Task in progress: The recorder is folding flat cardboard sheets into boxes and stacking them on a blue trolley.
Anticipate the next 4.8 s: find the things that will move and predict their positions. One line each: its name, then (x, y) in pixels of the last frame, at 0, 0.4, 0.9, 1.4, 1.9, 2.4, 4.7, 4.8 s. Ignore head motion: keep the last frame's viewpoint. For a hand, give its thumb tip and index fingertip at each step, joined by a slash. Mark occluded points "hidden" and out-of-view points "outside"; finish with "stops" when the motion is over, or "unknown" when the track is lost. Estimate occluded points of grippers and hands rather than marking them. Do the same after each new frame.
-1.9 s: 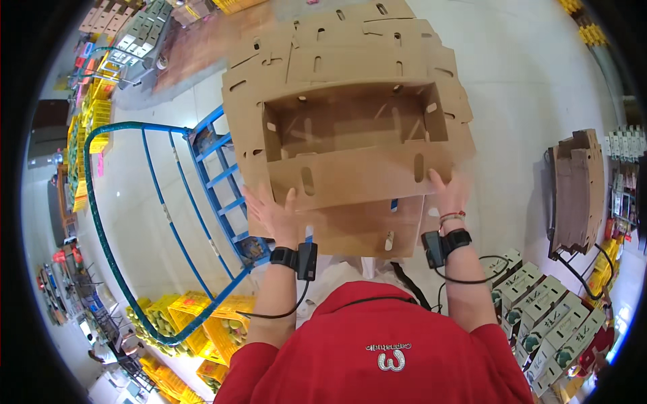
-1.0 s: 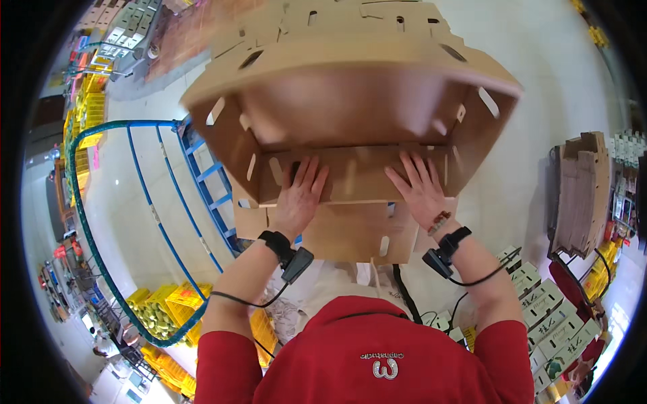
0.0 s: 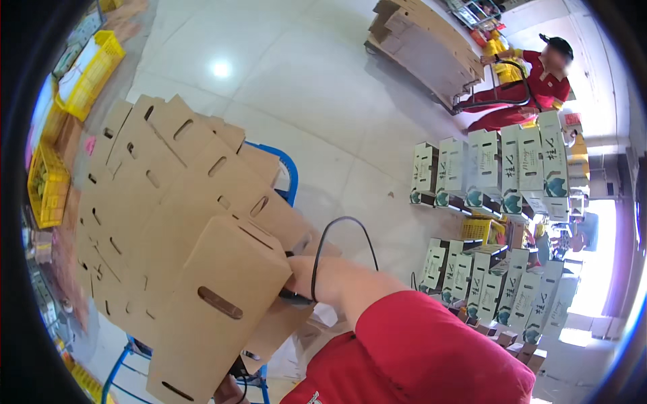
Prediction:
brown cardboard box: (227, 303) (170, 269) (294, 253) (436, 361) (448, 354) (442, 345) hidden hidden
slotted cardboard box blank: (152, 202) (152, 202) (152, 202) (152, 202) (152, 202) (152, 202) (143, 284) (138, 282)
left hand: (203, 322)/(200, 325) (191, 316)/(185, 308) (206, 314)/(190, 292) (345, 321)/(347, 309) (355, 329)/(350, 322) (357, 346)/(348, 338) unknown
right hand: (246, 279)/(241, 269) (209, 292)/(210, 283) (284, 296)/(282, 292) (410, 348)/(408, 346) (432, 334)/(430, 342) (388, 326)/(391, 319) (253, 293)/(208, 260) (236, 295)/(190, 257)

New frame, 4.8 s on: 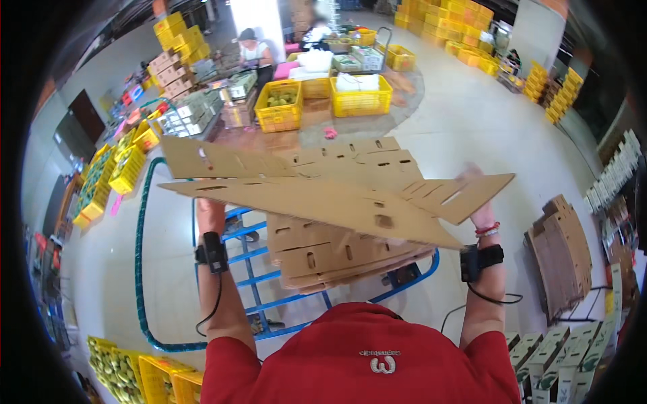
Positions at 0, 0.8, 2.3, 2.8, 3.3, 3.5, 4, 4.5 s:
slotted cardboard box blank: (334, 194) (356, 244) (352, 254) (352, 240) (356, 247) (353, 256) (348, 216) (352, 218)
left hand: (206, 185)/(211, 172) (277, 216)/(275, 198) (259, 218)/(249, 212) (253, 225)/(247, 211) (279, 278)/(289, 260) (277, 310)/(286, 296) (301, 258)/(295, 257) (325, 267)/(330, 245)
right hand: (462, 191)/(459, 179) (495, 224)/(485, 212) (472, 213)/(471, 209) (471, 214)/(470, 215) (453, 268)/(450, 260) (446, 297)/(441, 287) (412, 254)/(413, 256) (384, 275)/(378, 242)

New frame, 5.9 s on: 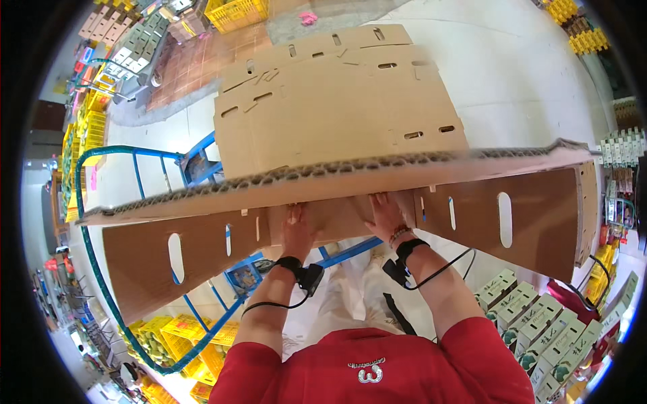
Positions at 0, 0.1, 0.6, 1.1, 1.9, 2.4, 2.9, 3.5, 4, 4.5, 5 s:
slotted cardboard box blank: (339, 192) (336, 188) (337, 147) (275, 169) (380, 317) (380, 338) (352, 243) (336, 199) (342, 205) (339, 205) (349, 193)
left hand: (321, 231)/(302, 205) (319, 237)/(303, 209) (253, 279)/(226, 275) (304, 263)/(295, 245) (281, 276)/(290, 218) (270, 317)/(270, 293) (238, 287)/(238, 269) (272, 253)/(269, 247) (276, 231)/(260, 220) (315, 265)/(324, 242) (321, 236)/(313, 214)
right hand: (366, 222)/(370, 193) (365, 231)/(372, 198) (379, 231)/(379, 191) (226, 236)/(220, 198) (465, 259)/(473, 252) (474, 305)/(475, 285) (465, 247)/(466, 236) (433, 223)/(434, 220) (415, 213)/(430, 190) (397, 240)/(383, 225) (381, 222)/(376, 202)

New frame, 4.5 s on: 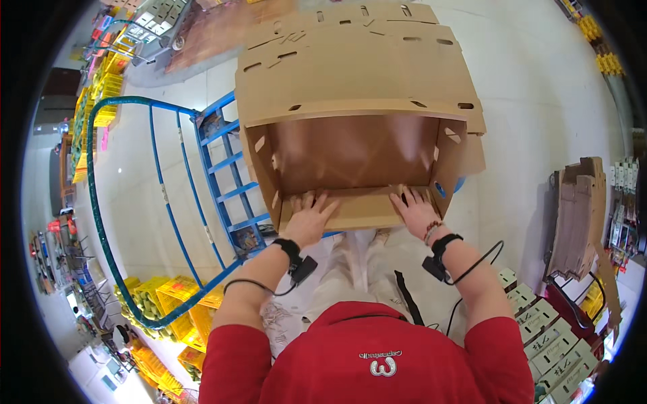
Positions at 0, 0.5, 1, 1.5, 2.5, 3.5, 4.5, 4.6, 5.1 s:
slotted cardboard box blank: (354, 162) (365, 149) (361, 153) (359, 113) (399, 364) (356, 400) hidden hidden hidden
slotted cardboard box blank: (354, 69) (354, 69) (354, 69) (354, 69) (354, 69) (354, 69) (337, 94) (346, 85) (371, 183)
left hand: (321, 223)/(334, 200) (331, 192)/(326, 169) (328, 176)/(317, 168) (326, 165)/(314, 157) (403, 300)/(420, 296) (366, 337)/(370, 327) (257, 176)/(254, 179) (260, 168)/(262, 175) (218, 184)/(238, 176)
right hand: (407, 208)/(395, 191) (393, 187)/(391, 166) (390, 175)/(396, 159) (380, 159)/(387, 156) (354, 338)/(357, 336) (359, 346)/(363, 340) (371, 162)/(359, 170) (373, 158)/(367, 164) (492, 226)/(483, 210)

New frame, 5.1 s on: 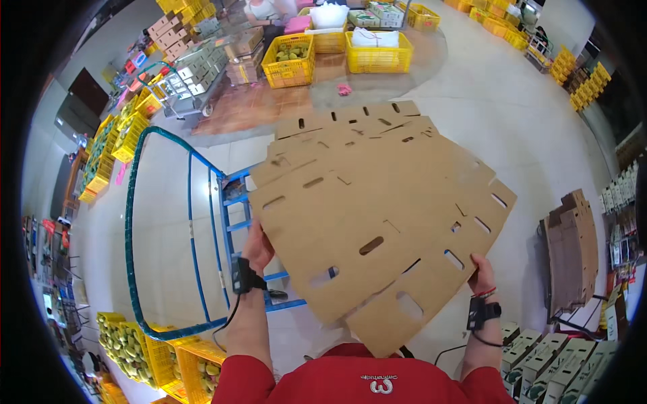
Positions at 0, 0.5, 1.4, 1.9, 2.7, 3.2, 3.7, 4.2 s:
slotted cardboard box blank: (379, 212) (377, 207) (363, 202) (360, 194) (383, 216) (362, 200) (364, 203) (350, 188)
left hand: (257, 220)/(274, 218) (296, 246)/(296, 239) (305, 272)/(306, 267) (293, 252)/(294, 255) (275, 249)/(281, 230) (309, 258)/(308, 249) (219, 199)/(238, 201) (173, 218)/(195, 184)
right hand: (475, 251)/(466, 243) (460, 266)/(454, 261) (421, 258)/(436, 248) (422, 250)/(424, 247) (469, 258)/(465, 252) (424, 244)/(425, 238) (497, 231)/(490, 204) (511, 229)/(512, 215)

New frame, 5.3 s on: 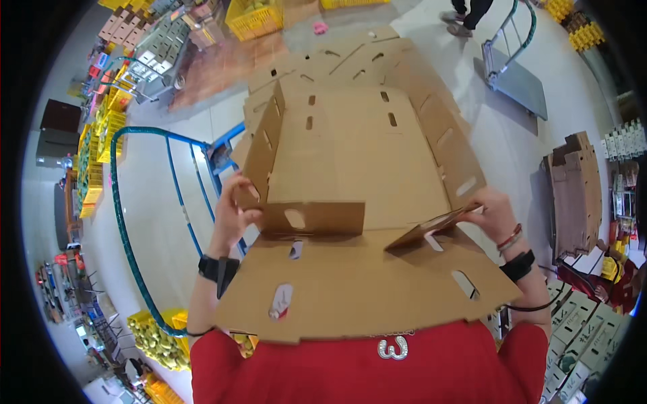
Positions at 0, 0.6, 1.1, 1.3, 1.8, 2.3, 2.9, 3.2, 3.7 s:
slotted cardboard box blank: (354, 177) (359, 144) (356, 132) (357, 131) (359, 141) (357, 138) (354, 148) (349, 160) (348, 163)
left hand: (257, 207)/(245, 182) (269, 209)/(281, 199) (287, 179)/(274, 171) (300, 181)/(309, 159) (334, 222)/(330, 179) (342, 212)/(331, 169) (380, 200)/(383, 204) (391, 208)/(394, 220) (393, 202)/(391, 209)
right hand: (472, 211)/(471, 205) (448, 190)/(447, 189) (444, 169)/(448, 165) (435, 169)/(445, 143) (407, 215)/(403, 170) (405, 209)/(399, 169) (407, 208)/(394, 192) (407, 220)/(392, 206) (406, 212)/(393, 196)

